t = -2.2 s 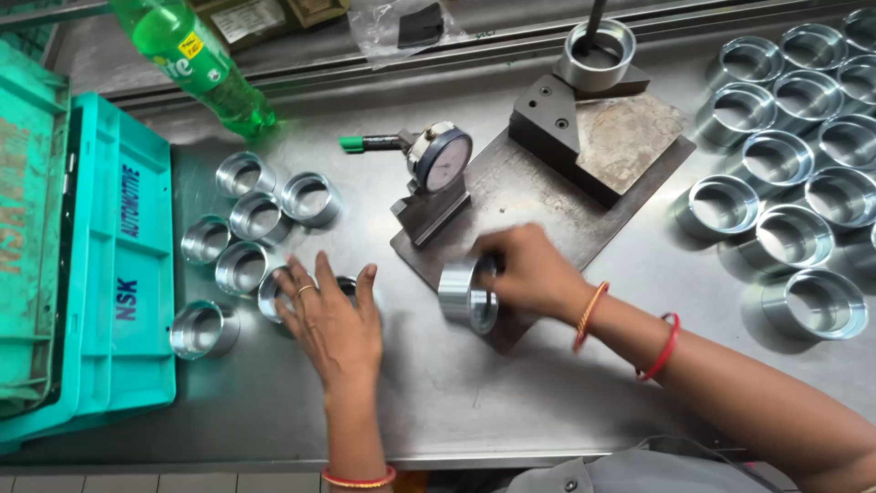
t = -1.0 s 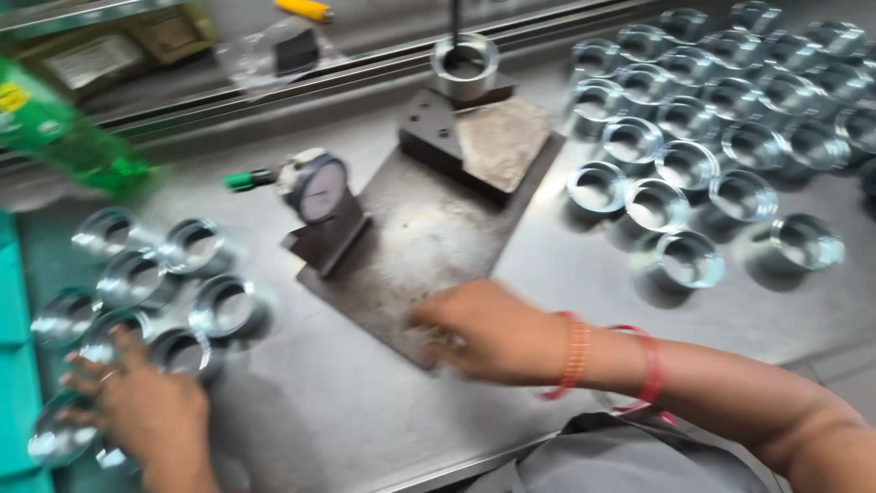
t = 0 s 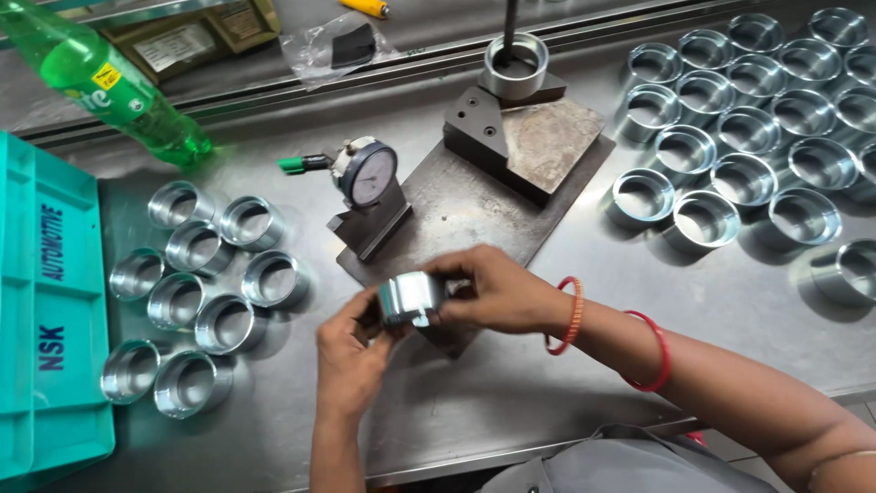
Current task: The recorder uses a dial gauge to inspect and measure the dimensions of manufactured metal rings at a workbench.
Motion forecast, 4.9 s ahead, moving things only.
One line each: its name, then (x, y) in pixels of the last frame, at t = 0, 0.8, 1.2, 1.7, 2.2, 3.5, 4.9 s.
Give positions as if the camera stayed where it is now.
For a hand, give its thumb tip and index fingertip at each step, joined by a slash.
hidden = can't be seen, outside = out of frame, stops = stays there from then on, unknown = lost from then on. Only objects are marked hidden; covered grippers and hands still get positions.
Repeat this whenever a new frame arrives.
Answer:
shiny metal ring: (274, 279) (274, 279) (274, 279) (274, 279) (274, 279) (274, 279) (265, 260)
shiny metal ring: (411, 297) (365, 243) (372, 236) (374, 230) (378, 226) (380, 222) (291, 309)
shiny metal ring: (641, 199) (641, 199) (641, 199) (641, 199) (641, 199) (641, 199) (624, 227)
left hand: (409, 329)/(404, 292) (373, 277)/(325, 235) (383, 260)/(343, 230) (388, 248)/(351, 235) (389, 246)/(351, 239) (390, 233)/(348, 234) (259, 322)/(274, 264)
right hand: (439, 320)/(416, 288) (396, 235)/(386, 220) (400, 229)/(393, 219) (404, 228)/(397, 221) (402, 229)/(398, 226) (404, 218)/(400, 206) (608, 260)/(612, 243)

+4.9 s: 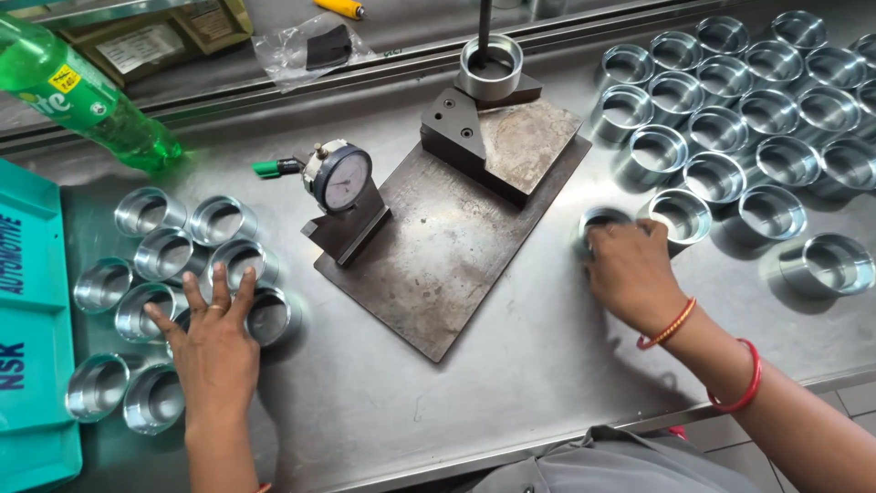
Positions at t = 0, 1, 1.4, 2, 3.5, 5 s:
shiny metal ring: (267, 316) (248, 326) stops
shiny metal ring: (604, 230) (337, 262) (332, 256) (344, 247) (367, 252) (215, 405)
shiny metal ring: (677, 218) (677, 218) (677, 218) (677, 218) (677, 218) (379, 297)
left hand: (233, 331)/(249, 270) (335, 298)/(311, 268) (330, 295)/(302, 261) (349, 273)/(296, 230) (355, 267)/(283, 255) (381, 325)/(364, 288)
right hand: (589, 263)/(593, 246) (373, 246)/(359, 225) (371, 241)/(364, 228) (380, 237)/(377, 231) (396, 236)/(395, 228) (404, 315)/(379, 275)

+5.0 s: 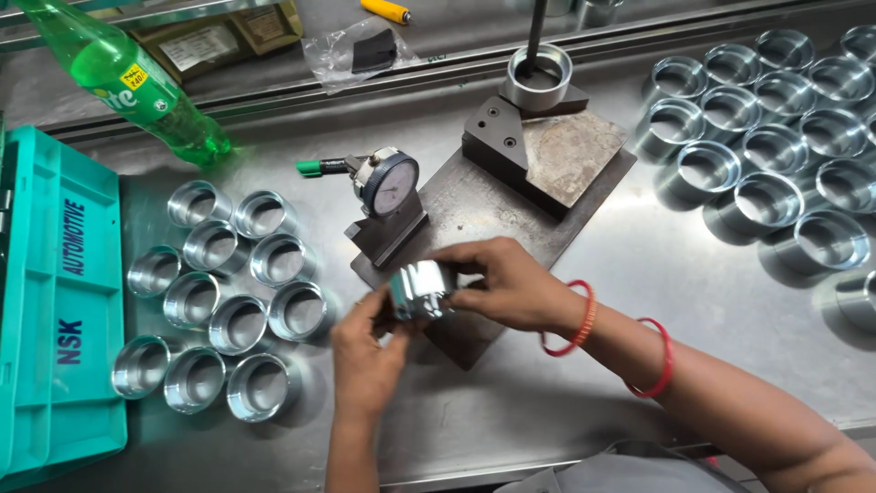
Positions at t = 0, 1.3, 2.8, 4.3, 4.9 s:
shiny metal ring: (260, 386) (260, 386) (240, 397) (251, 380) (251, 380)
shiny metal ring: (420, 290) (399, 231) (407, 381) (309, 399) (309, 399)
shiny metal ring: (861, 301) hidden hidden (590, 290) (408, 262)
left hand: (421, 318)/(406, 281) (405, 255)/(366, 238) (329, 331)/(276, 312) (458, 324)/(449, 288) (408, 297)/(389, 273)
right hand: (445, 310)/(422, 269) (427, 228)/(419, 222) (423, 347)/(417, 342) (594, 312)/(583, 293) (429, 263)/(401, 231)

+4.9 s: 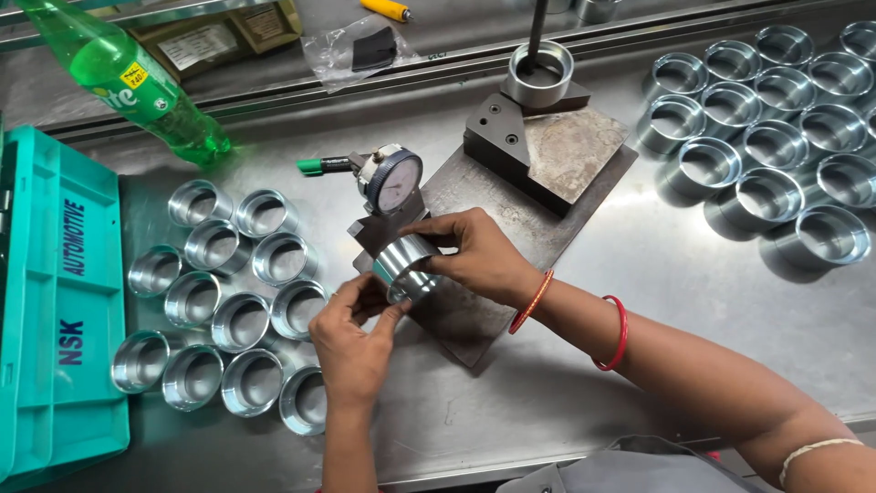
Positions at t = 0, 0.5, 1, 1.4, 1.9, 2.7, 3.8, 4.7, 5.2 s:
shiny metal ring: (252, 382) (252, 382) (252, 382) (252, 382) (252, 382) (252, 382) (182, 483) (175, 471) (170, 462)
shiny metal ring: (309, 400) (309, 400) (309, 400) (309, 400) (309, 400) (309, 400) (269, 456) (248, 445) (237, 439)
shiny metal ring: (407, 266) (387, 250) (389, 246) (392, 241) (398, 236) (400, 231) (388, 397) (313, 392) (313, 392)
shiny metal ring: (829, 237) (829, 237) (829, 237) (829, 237) (829, 237) (829, 237) (829, 237) (829, 237) (750, 298)
left hand: (407, 301)/(388, 276) (383, 280)/(361, 255) (391, 275)/(345, 231) (395, 270)/(354, 238) (400, 259)/(362, 240) (403, 254)/(369, 244) (317, 422)/(230, 417) unknown
right hand: (427, 266)/(400, 234) (416, 244)/(407, 224) (415, 235)/(413, 224) (426, 232)/(413, 214) (432, 229)/(420, 216) (429, 231)/(422, 224) (397, 370)/(391, 363) (611, 239)/(614, 234) (710, 318)/(729, 307)

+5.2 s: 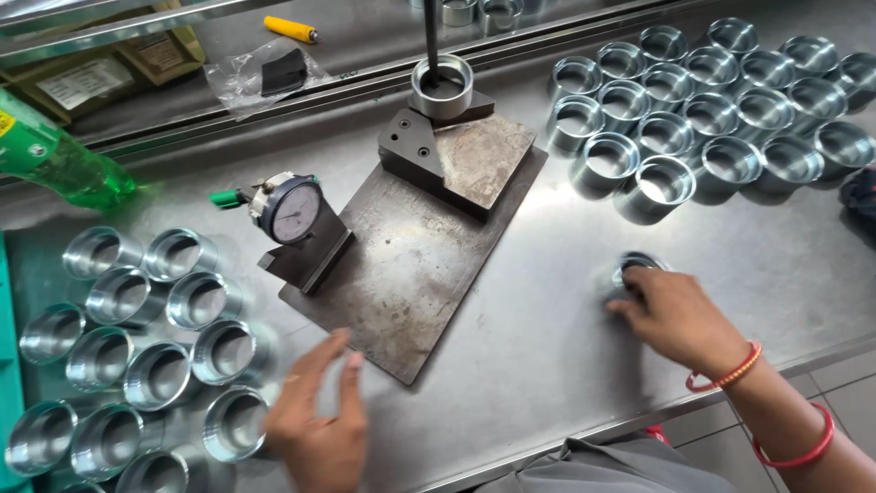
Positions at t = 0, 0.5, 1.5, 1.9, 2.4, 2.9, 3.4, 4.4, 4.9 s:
shiny metal ring: (238, 423) (238, 423) (238, 423) (238, 423) (238, 423) (238, 423) (238, 423) (186, 435) (181, 443)
shiny metal ring: (638, 275) (349, 323) (298, 273) (305, 266) (310, 261) (312, 259) (334, 272) (286, 437) (286, 437)
shiny metal ring: (578, 118) (578, 118) (578, 118) (578, 118) (578, 118) (578, 118) (578, 118) (573, 122) (580, 149)
shiny metal ring: (576, 77) (576, 77) (576, 77) (576, 77) (576, 77) (576, 77) (576, 77) (576, 77) (579, 102)
shiny metal ring: (623, 101) (623, 101) (623, 101) (623, 101) (623, 101) (623, 101) (623, 101) (623, 101) (635, 115)
shiny metal ring: (664, 181) (664, 181) (664, 181) (664, 181) (664, 181) (664, 181) (664, 181) (664, 181) (683, 206)
left hand: (353, 357)/(341, 339) (355, 354)/(328, 320) (314, 298)/(258, 262) (319, 288)/(270, 262) (319, 283)/(276, 269) (320, 281)/(276, 269) (300, 303)/(240, 295) (229, 421)/(181, 404) (282, 399)/(235, 378)
right hand: (614, 298)/(630, 285) (392, 321)/(361, 286) (343, 260)/(341, 257) (344, 256)/(345, 256) (345, 256)/(346, 257) (346, 250)/(343, 241) (367, 252)/(362, 243) (550, 127)/(554, 105) (563, 176)/(564, 126)

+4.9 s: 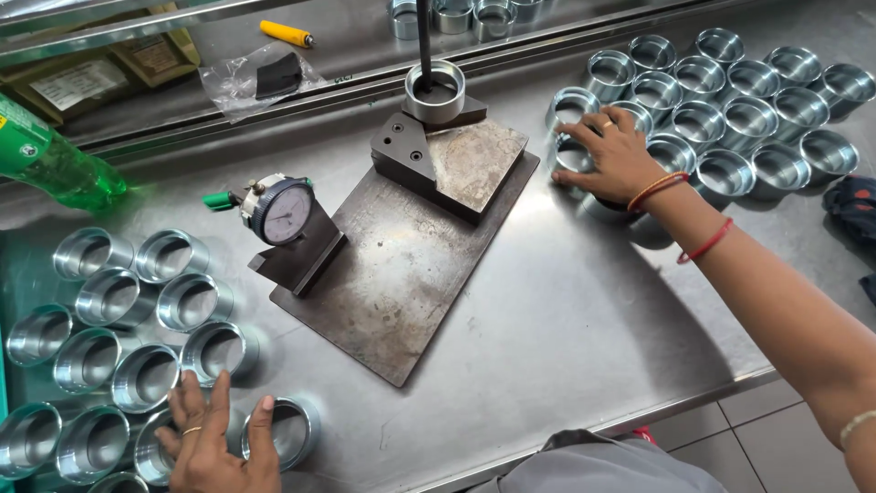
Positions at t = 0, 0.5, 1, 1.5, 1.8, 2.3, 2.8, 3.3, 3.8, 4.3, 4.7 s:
shiny metal ring: (278, 434) (278, 434) (278, 434) (278, 434) (278, 434) (278, 434) (278, 434) (278, 434) (278, 434) (278, 434) (256, 448)
shiny metal ring: (575, 155) (586, 263) (524, 326) (311, 303) (287, 291) (293, 277) (301, 269) (305, 266) (308, 264) (328, 276) (351, 462)
shiny metal ring: (574, 108) (563, 208) (550, 239) stops
shiny metal ring: (628, 122) (620, 202) (605, 238) stops
shiny metal ring: (668, 155) (677, 203) stops
shiny metal ring: (672, 222) (701, 247) (691, 258) stops
shiny metal ring: (723, 174) (739, 198) (711, 209) (711, 209) (711, 209) (711, 209) (711, 209) (711, 209) (711, 209) hidden hidden
left hand: (272, 401)/(226, 380) (334, 382)/(298, 349) (409, 368)/(390, 330) (314, 335)/(291, 301) (296, 319)/(273, 296) (308, 300)/(248, 267) (316, 287)/(270, 267) (318, 281)/(275, 272) (318, 277)/(277, 273) (321, 319)/(241, 303) (296, 427)/(231, 387)
right hand: (557, 181)/(558, 132) (575, 295)/(556, 238) (539, 349)/(535, 322) (357, 286)/(336, 259) (338, 270)/(328, 261) (342, 260)/(339, 255) (341, 260)/(339, 260) (342, 260)/(342, 261) (348, 251)/(346, 243) (363, 262)/(357, 252) (374, 419)/(375, 408)

